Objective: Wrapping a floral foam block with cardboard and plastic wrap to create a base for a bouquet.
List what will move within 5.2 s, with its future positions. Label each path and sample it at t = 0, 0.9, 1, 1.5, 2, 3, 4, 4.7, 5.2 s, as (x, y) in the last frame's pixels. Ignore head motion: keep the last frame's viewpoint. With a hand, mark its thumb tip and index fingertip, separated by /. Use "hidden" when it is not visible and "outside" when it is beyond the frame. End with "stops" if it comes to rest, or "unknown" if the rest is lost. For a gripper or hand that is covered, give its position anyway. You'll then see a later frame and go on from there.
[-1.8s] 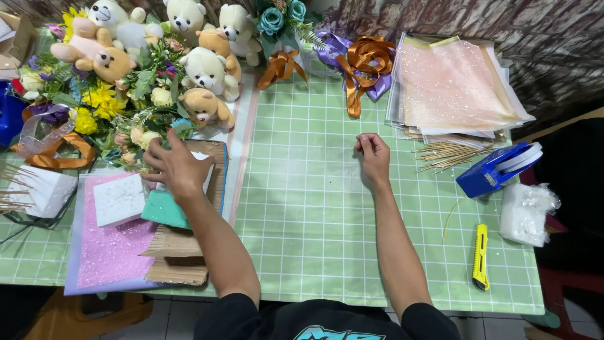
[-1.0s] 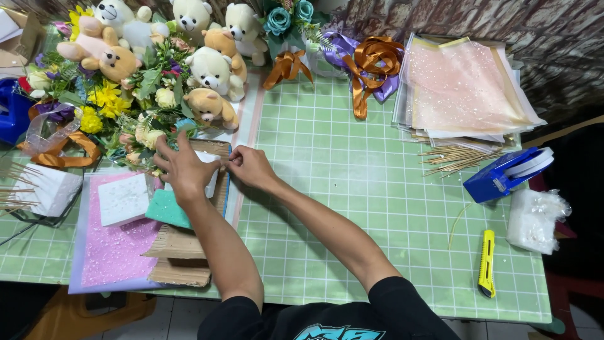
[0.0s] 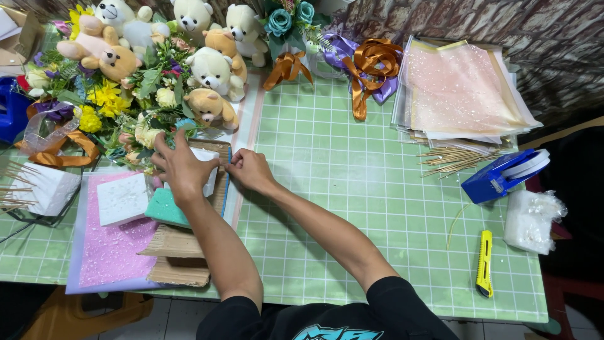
white styrofoam block: (200, 170) (201, 163) (203, 164) (188, 155) (188, 156) (197, 173) (198, 176) stops
green floral foam block: (171, 207) (171, 207) (171, 207) (181, 207) (223, 200) (343, 141) stops
corrugated cardboard with blue edge: (204, 200) (215, 198) (215, 199) (209, 203) (209, 203) (209, 203) (265, 180) (292, 176) (277, 177)
left hand: (221, 161)/(183, 133) (223, 156)/(180, 129) (227, 162)/(179, 126) (211, 156)/(148, 118) (205, 155)/(153, 132) (216, 170)/(181, 140) (216, 178)/(176, 149) (267, 164)/(256, 139) (248, 161)/(243, 144)
right hand: (226, 167)/(233, 165) (237, 162)/(242, 155) (238, 164)/(243, 158) (204, 220)/(209, 196) (240, 212)/(235, 178) (288, 158)/(292, 153) (291, 131)/(287, 130) (328, 132)/(326, 130) (349, 135)/(348, 133)

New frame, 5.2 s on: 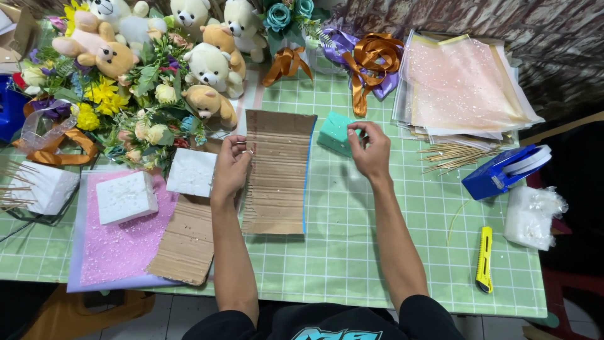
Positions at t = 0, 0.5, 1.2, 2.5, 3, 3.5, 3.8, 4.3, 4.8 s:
green floral foam block: (340, 133) (390, 123) (366, 145) (327, 158) (327, 158) (339, 153) stops
corrugated cardboard with blue edge: (277, 173) (313, 151) (348, 141) (360, 133) (362, 132) (350, 118) (346, 118) (348, 118) (351, 120)
left hand: (249, 156)/(243, 139) (288, 129)/(281, 118) (318, 127)/(314, 121) (307, 179)/(302, 163) (305, 173)/(302, 152) (325, 175)/(325, 134) (327, 176)/(328, 135) (330, 174)/(333, 142) (329, 175)/(332, 143)
right hand: (349, 130)/(348, 128) (393, 142)/(408, 123) (368, 163)/(380, 140) (330, 183)/(332, 153) (332, 183)/(331, 153) (352, 171)/(341, 146) (355, 170)/(341, 146) (355, 171)/(342, 146) (378, 126)/(379, 114)

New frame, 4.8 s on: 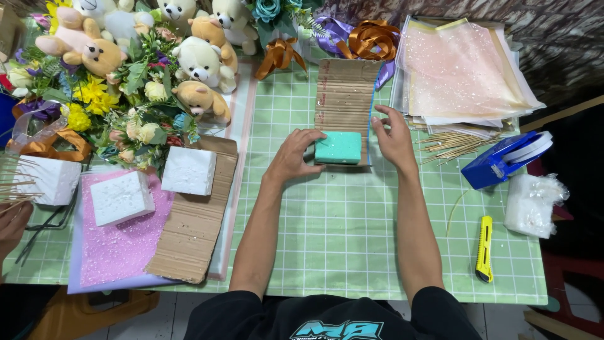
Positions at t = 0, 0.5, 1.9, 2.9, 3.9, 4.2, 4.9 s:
green floral foam block: (338, 147) (338, 147) (338, 142) (317, 135) (317, 136) (318, 136) (313, 141)
corrugated cardboard with blue edge: (345, 112) (350, 125) (353, 128) (352, 138) (350, 141) (351, 142) (344, 141)
left hand: (326, 168)/(328, 137) (325, 168)/(325, 135) (325, 164)/(308, 119) (325, 150)/(316, 121) (323, 151)/(315, 123) (325, 151)/(319, 123) (323, 142)/(312, 127)
right hand: (374, 118)/(375, 105) (375, 114)/(367, 117) (374, 126)/(369, 133) (371, 142)/(366, 117) (364, 140)/(356, 131) (367, 141)/(358, 132) (351, 154)/(348, 131)

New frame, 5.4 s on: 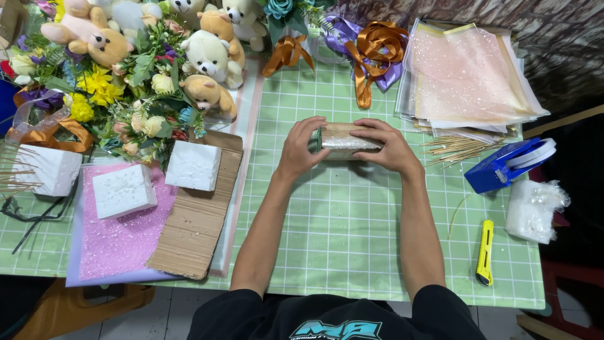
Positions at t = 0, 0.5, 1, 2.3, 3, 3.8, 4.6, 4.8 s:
corrugated cardboard with blue edge: (348, 140) (349, 140) (346, 139) (344, 133) (339, 118) stops
left hand: (331, 147)/(328, 121) (337, 159)/(329, 116) (338, 156)/(331, 121) (339, 154)/(339, 136) (339, 143)/(332, 126) (335, 144)/(335, 127) stops
right hand: (352, 159)/(351, 133) (353, 159)/(352, 135) (351, 159)/(351, 131) (351, 148)/(349, 133) (377, 116)/(377, 108) (333, 136)/(337, 122) (511, 160)/(531, 165) (476, 166)/(544, 189)

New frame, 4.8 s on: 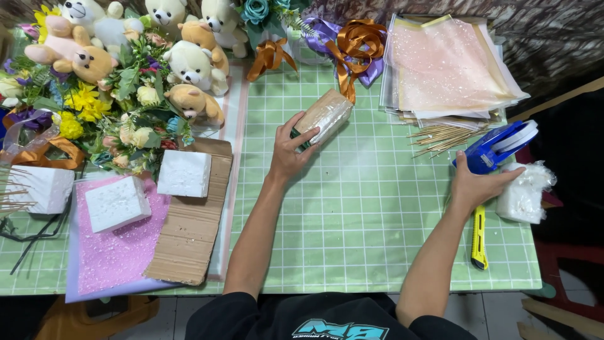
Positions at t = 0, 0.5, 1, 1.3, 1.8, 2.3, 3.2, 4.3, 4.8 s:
strip of clear tape: hidden hidden hidden hidden (492, 140) (458, 157) (339, 154) (312, 135) (311, 135)
left hand: (320, 144)/(318, 129) (319, 144)/(318, 130) (319, 143)/(318, 130) (319, 143)/(317, 130) (319, 143)/(317, 130) (319, 143)/(317, 130) (319, 145)/(317, 129) (316, 146)/(313, 123) (315, 144)/(308, 138)
right hand: (460, 153)/(527, 171) (460, 141)/(498, 151) (490, 143)/(481, 148) (491, 140)/(485, 142) (491, 143)/(485, 145) (460, 159)/(459, 161) (336, 141)/(335, 143) (311, 139)/(323, 152) (313, 140)/(322, 151)

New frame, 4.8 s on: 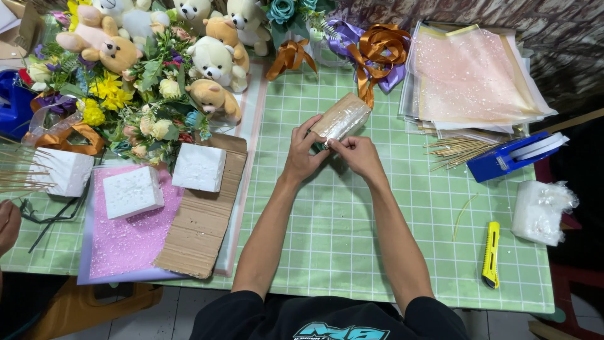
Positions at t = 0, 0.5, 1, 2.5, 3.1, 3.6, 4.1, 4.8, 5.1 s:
strip of clear tape: hidden hidden hidden hidden hidden (514, 156) (482, 165) (450, 169) (380, 159)
left hand: (331, 147)/(325, 141) (332, 147)/(324, 142) (334, 157)/(324, 142) (334, 149)/(325, 139) (333, 150)/(323, 141) (332, 151)/(324, 141) (332, 150)/(323, 141) (332, 149)/(324, 135) (334, 151)/(322, 129)
right hand: (330, 143)/(337, 155) (332, 151)/(338, 145) (331, 150)/(352, 144) (459, 145)/(456, 154) (511, 157)/(499, 169) (520, 153)/(508, 157) (481, 169)/(473, 170) (456, 162)/(457, 162) (384, 140)/(381, 142)

